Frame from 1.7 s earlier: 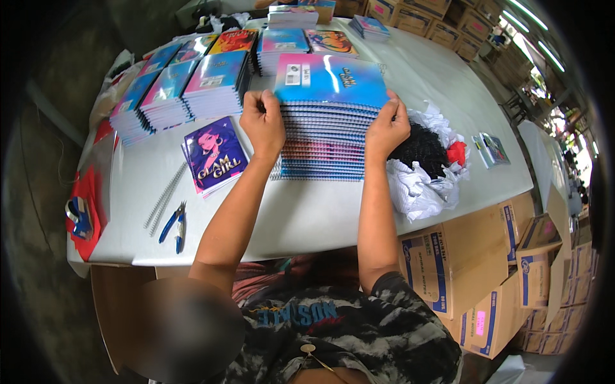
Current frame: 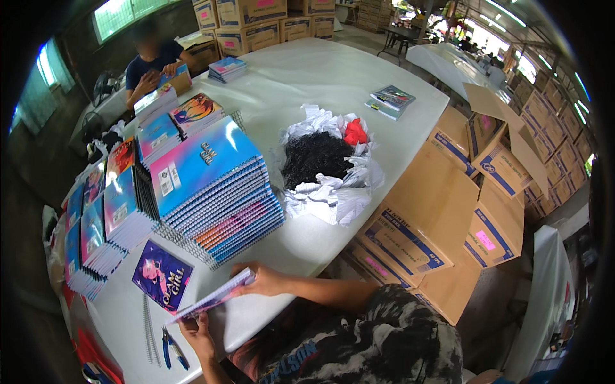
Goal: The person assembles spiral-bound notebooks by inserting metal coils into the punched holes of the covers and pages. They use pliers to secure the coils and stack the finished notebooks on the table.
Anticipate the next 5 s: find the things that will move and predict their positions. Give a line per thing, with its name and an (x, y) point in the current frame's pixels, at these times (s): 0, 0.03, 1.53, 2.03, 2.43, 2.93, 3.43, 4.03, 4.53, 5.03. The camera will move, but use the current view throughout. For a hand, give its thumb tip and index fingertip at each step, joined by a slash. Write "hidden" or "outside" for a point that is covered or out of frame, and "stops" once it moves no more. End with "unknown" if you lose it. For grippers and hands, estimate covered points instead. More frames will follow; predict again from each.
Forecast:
Glam Girl notebook with blue-pink back: (211, 299) (211, 300) (180, 314) (185, 315) (188, 316) (187, 328) (178, 348) (178, 352) (180, 343) (178, 337)
metal spiral coil: (152, 331) (152, 331) (146, 316) (147, 318) (145, 324) (150, 337) (140, 342) (158, 339) (154, 333) (164, 323)
left hand: (194, 318)/(183, 312) (197, 317)/(184, 311) (153, 311)/(163, 311) (147, 306)/(157, 315) (155, 315)/(149, 304) (203, 329)/(155, 307) (191, 336)/(132, 335) (209, 349)/(153, 336) (248, 349)/(200, 340) (252, 343)/(207, 325)
right hand: (234, 294)/(229, 281) (233, 295)/(230, 283) (228, 279)/(217, 269) (229, 281)/(218, 275) (230, 283)/(219, 276) (232, 295)/(215, 293) (235, 315)/(220, 310) (233, 325)/(217, 319) (224, 314)/(207, 310) (221, 320)/(202, 314)

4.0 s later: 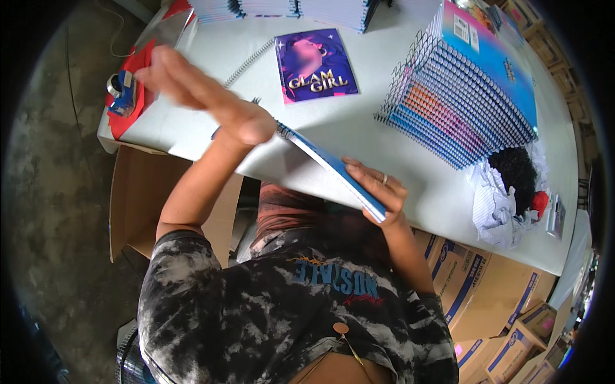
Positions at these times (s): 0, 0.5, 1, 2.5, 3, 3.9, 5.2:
Glam Girl notebook with blue-pink back: (334, 171) (330, 160) (332, 147) (308, 163) (353, 123) (546, 46) (488, 53)
metal spiral coil: (259, 108) (263, 99) (287, 103) (310, 111) hidden hidden hidden
left hand: (294, 172)/(259, 101) (322, 213)/(319, 164) (332, 213)/(339, 158) (294, 116)/(300, 103) (308, 73)/(282, 26) unknown
right hand: (352, 186)/(352, 165) (354, 167)/(351, 146) (344, 167)/(346, 144) (316, 123)/(319, 110) (410, 97)/(433, 79) unknown

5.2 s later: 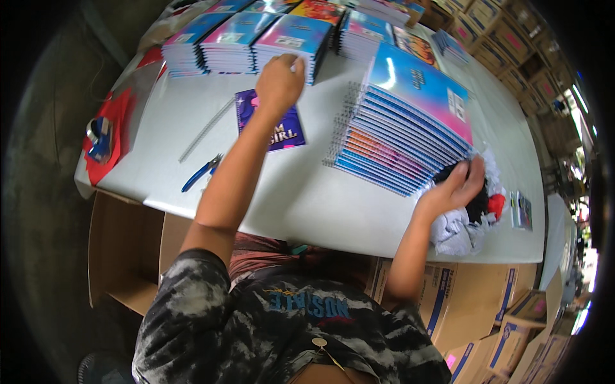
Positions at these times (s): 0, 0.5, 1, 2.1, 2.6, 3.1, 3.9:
Glam Girl notebook with blue-pink back: (272, 122) (279, 215) (284, 216) (264, 152) (306, 188) (306, 174) (306, 174)
metal spiral coil: (207, 129) (207, 129) (207, 129) (207, 129) (207, 129) (216, 123) (232, 139)
left hand: (304, 60)/(291, 60) (283, 211)/(279, 179) (285, 200)/(274, 174) (231, 189)/(229, 173) (274, 189)/(271, 181) (222, 118)/(217, 109) (256, 124)/(253, 140)
right hand: (457, 161)/(472, 156) (315, 244)/(294, 250) (340, 222)/(329, 210) (278, 195)/(275, 185) (337, 192)/(346, 184) (335, 181)/(334, 173) (341, 181)/(340, 167)

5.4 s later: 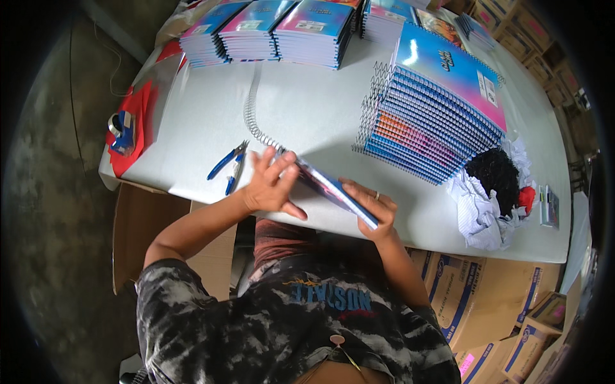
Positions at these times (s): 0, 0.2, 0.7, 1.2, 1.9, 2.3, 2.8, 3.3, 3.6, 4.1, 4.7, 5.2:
Glam Girl notebook with blue-pink back: (327, 184) (325, 185) (326, 190) (329, 181) (314, 173) (263, 169) (260, 179) (271, 161) (293, 178) (301, 203) (302, 182) (454, 51)
metal spiral coil: (253, 120) (276, 140) (274, 150) (279, 145) (294, 153) (254, 171) (240, 165) (266, 149) (288, 167) (305, 156) (323, 163) (574, 145)
left hand: (298, 211)/(277, 151) (297, 188)/(258, 122) (315, 218)/(294, 150) (312, 233)/(331, 188) (338, 222)/(333, 165) (325, 233)/(263, 143) (306, 140)/(287, 92) (326, 221)/(317, 145) (317, 215)/(298, 134) (254, 173)/(262, 153) (273, 148)/(272, 143) (341, 25)/outside
right hand: (346, 197)/(344, 181) (343, 202)/(341, 185) (339, 202)/(338, 184) (338, 197)/(339, 174) (327, 197)/(324, 171) (289, 198)/(287, 159) (300, 193)/(290, 178) (303, 182)/(303, 156) (294, 189)/(294, 157) (268, 196)/(273, 139) (296, 157)/(306, 144) (526, 108)/(539, 94)

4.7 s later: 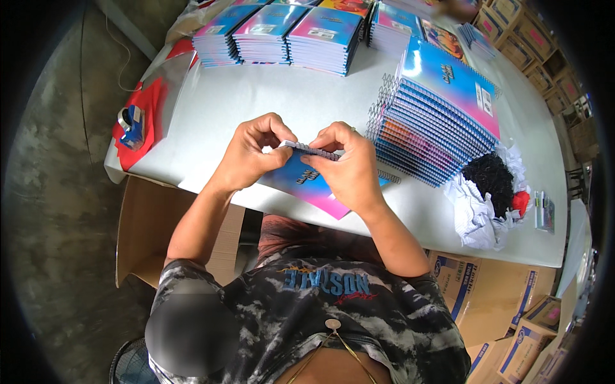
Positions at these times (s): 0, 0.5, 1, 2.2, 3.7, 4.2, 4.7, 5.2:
Glam Girl notebook with blue-pink back: (317, 179) (466, 73) (466, 84) (446, 84) (372, 109) stops
metal spiral coil: (341, 161) (471, 140) (447, 106) (419, 101) hidden hidden hidden hidden
blue-handled pliers: (236, 163) (236, 163) (236, 163) (236, 163) (327, 202) (327, 203) (326, 197) (325, 192)
tall stack of spiral notebooks: (430, 123) (430, 123) (430, 123) (415, 127) (393, 141) stops
left hand: (288, 149)/(288, 144) (359, 47)/(297, 1) (418, 43)/(399, 38) (344, 91)/(370, 111) (315, 188)/(343, 196) (315, 183)/(343, 196) (315, 175)/(342, 191) (315, 175)/(339, 191)
right hand: (308, 158)/(317, 147) (511, 119)/(526, 106) (487, 127)/(494, 122) (470, 163)/(450, 143) (319, 165)/(318, 156) (319, 159)/(320, 156) (322, 155)/(322, 150) (320, 155)/(322, 150)

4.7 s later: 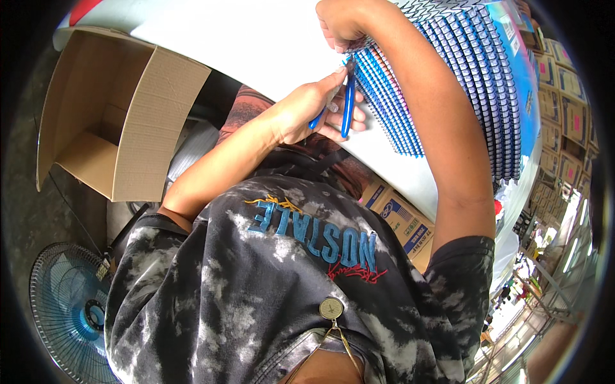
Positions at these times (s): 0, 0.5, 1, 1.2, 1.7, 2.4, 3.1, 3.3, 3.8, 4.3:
blue-handled pliers: (340, 98) (344, 92) (345, 91) (353, 90) (355, 84) (370, 79) (374, 72) (384, 69) stops
left hand: (341, 66)/(361, 100) (342, 65)/(359, 99) (344, 65)/(362, 98) (353, 60)/(372, 95) (355, 55)/(373, 89) (368, 44)/(391, 85) (371, 42)/(388, 82) (381, 37)/(400, 78) (386, 36)/(408, 78) (385, 36)/(403, 82)
right hand: (351, 46)/(351, 41) (353, 45)/(354, 41) (360, 44)/(360, 40) (364, 42)/(363, 41) (367, 35)/(365, 34) (378, 29)/(364, 26) (378, 22)/(387, 22) (379, 26)/(394, 29) (391, 23)/(404, 21) (402, 19)/(371, 20)

